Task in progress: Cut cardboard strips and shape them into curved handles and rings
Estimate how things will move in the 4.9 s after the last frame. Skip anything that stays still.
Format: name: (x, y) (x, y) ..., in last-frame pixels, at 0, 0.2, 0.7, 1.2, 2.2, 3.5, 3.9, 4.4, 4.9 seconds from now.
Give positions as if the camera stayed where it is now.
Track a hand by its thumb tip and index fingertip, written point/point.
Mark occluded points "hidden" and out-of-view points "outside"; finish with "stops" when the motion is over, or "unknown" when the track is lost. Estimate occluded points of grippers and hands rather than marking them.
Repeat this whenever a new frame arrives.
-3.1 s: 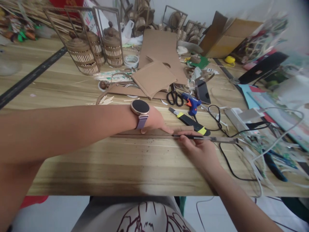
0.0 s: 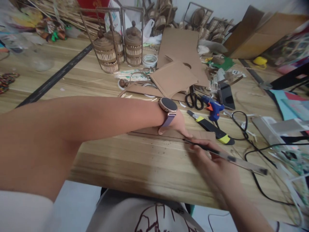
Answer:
black and clear pen: (225, 156) (260, 165) (195, 146) (195, 145) (194, 145) (155, 139) (149, 137) (165, 139) (162, 139)
long cardboard strip: (175, 133) (176, 135) (172, 133) (167, 131) (166, 130) (163, 131) (159, 130) (160, 128) (161, 127)
left hand: (163, 130)/(186, 137) (160, 129)/(187, 138) (156, 129)/(171, 134) (139, 131)/(145, 132) (140, 130)/(145, 133) (139, 128)/(141, 131) (138, 126)/(135, 131) (138, 129)/(143, 130) (138, 129)/(143, 131)
right hand: (194, 146)/(192, 144) (222, 147)/(217, 144) (181, 136)/(181, 132) (181, 137)/(181, 133) (181, 137)/(181, 133) (139, 134)/(138, 135) (135, 133)/(135, 133) (150, 134)/(151, 137) (145, 134)/(146, 137)

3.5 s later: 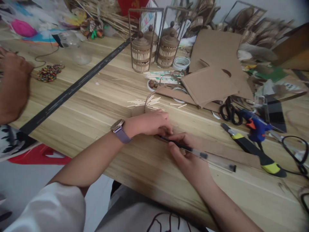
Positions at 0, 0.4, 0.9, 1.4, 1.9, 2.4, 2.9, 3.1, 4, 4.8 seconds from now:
black and clear pen: (197, 153) (184, 147) (204, 154) (204, 155) (188, 147) (196, 151) (234, 167) (212, 156) (234, 162) (208, 125)
long cardboard strip: (198, 143) (193, 141) (192, 139) (194, 138) (193, 141) (196, 142) (191, 140) (190, 138) (193, 139) (197, 120)
long cardboard strip: (206, 156) (206, 156) (206, 156) (206, 156) (206, 156) (206, 156) (206, 156) (206, 156) (206, 156) (192, 148)
left hand: (165, 133)/(167, 136) (165, 131)/(161, 136) (165, 134)/(169, 136) (164, 134)/(169, 137) (164, 131)/(161, 136) (164, 134)/(166, 137) (163, 135)/(168, 136) (163, 135)/(168, 136) (172, 122)/(174, 122) (176, 150)/(177, 147)
right hand: (171, 141)/(169, 142) (166, 139)/(164, 139) (182, 143)/(182, 147) (178, 143)/(177, 146) (167, 139)/(165, 139) (173, 142)/(171, 144) (199, 151)/(199, 153) (182, 144)/(181, 147) (211, 153)/(211, 150) (210, 125)/(212, 115)

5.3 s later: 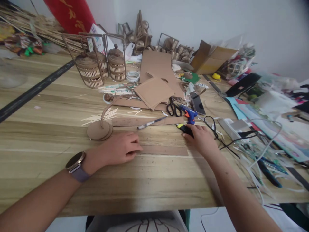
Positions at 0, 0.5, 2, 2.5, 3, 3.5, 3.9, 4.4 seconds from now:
black and yellow utility knife: (187, 131) (209, 134) (176, 152) (157, 143) (155, 145) (155, 145) (153, 144) (151, 144)
long cardboard strip: (149, 150) (147, 143) (142, 141) (142, 143) stops
left hand: (135, 151)/(139, 152) (134, 145)/(140, 144) (147, 119)/(145, 110) (152, 123)/(147, 114) (152, 123)/(146, 117) (152, 123)/(146, 119) stops
right hand: (185, 133)/(187, 126) (209, 136)/(208, 142) (167, 143)/(167, 148) (155, 146)/(158, 145) (154, 147)/(157, 146) (154, 146)/(157, 145) (157, 144)/(157, 146) (158, 143)/(157, 145)

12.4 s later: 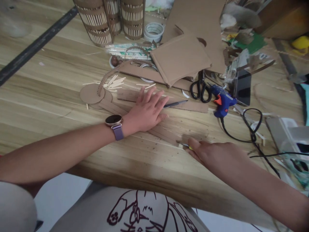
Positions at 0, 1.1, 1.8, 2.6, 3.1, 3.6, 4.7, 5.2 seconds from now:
black and yellow utility knife: (190, 148) (190, 148) (198, 152) (163, 135) (158, 132) (158, 132) hidden hidden
left hand: (167, 116)/(167, 99) (167, 115)/(167, 98) (167, 116)/(167, 99) (150, 100)/(148, 84) (154, 108)/(151, 89) (154, 107)/(151, 90) (153, 110)/(153, 93) (153, 110)/(154, 93)
right hand: (196, 147)/(193, 146) (192, 148)/(193, 146) (198, 153)/(197, 148) (161, 137)/(169, 137) (158, 133)/(163, 133) (158, 135)/(164, 133) unknown

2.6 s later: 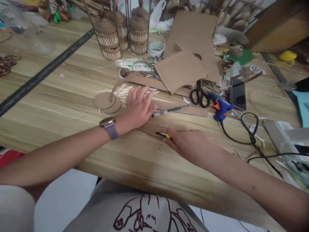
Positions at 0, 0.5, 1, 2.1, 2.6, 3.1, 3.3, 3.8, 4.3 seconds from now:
black and yellow utility knife: (167, 137) (162, 134) (163, 134) hidden hidden (214, 158) (217, 158) (223, 155) (195, 147)
long cardboard strip: (147, 129) (147, 129) (148, 130) (149, 130) (149, 129) (149, 131) (149, 131) (159, 141) (153, 128)
left hand: (156, 105)/(153, 91) (158, 112)/(156, 96) (158, 111)/(156, 96) (158, 114)/(157, 99) (158, 114)/(158, 99) (159, 114)/(157, 99) (158, 113)/(160, 101) (157, 144)/(157, 142) (151, 122)/(153, 123)

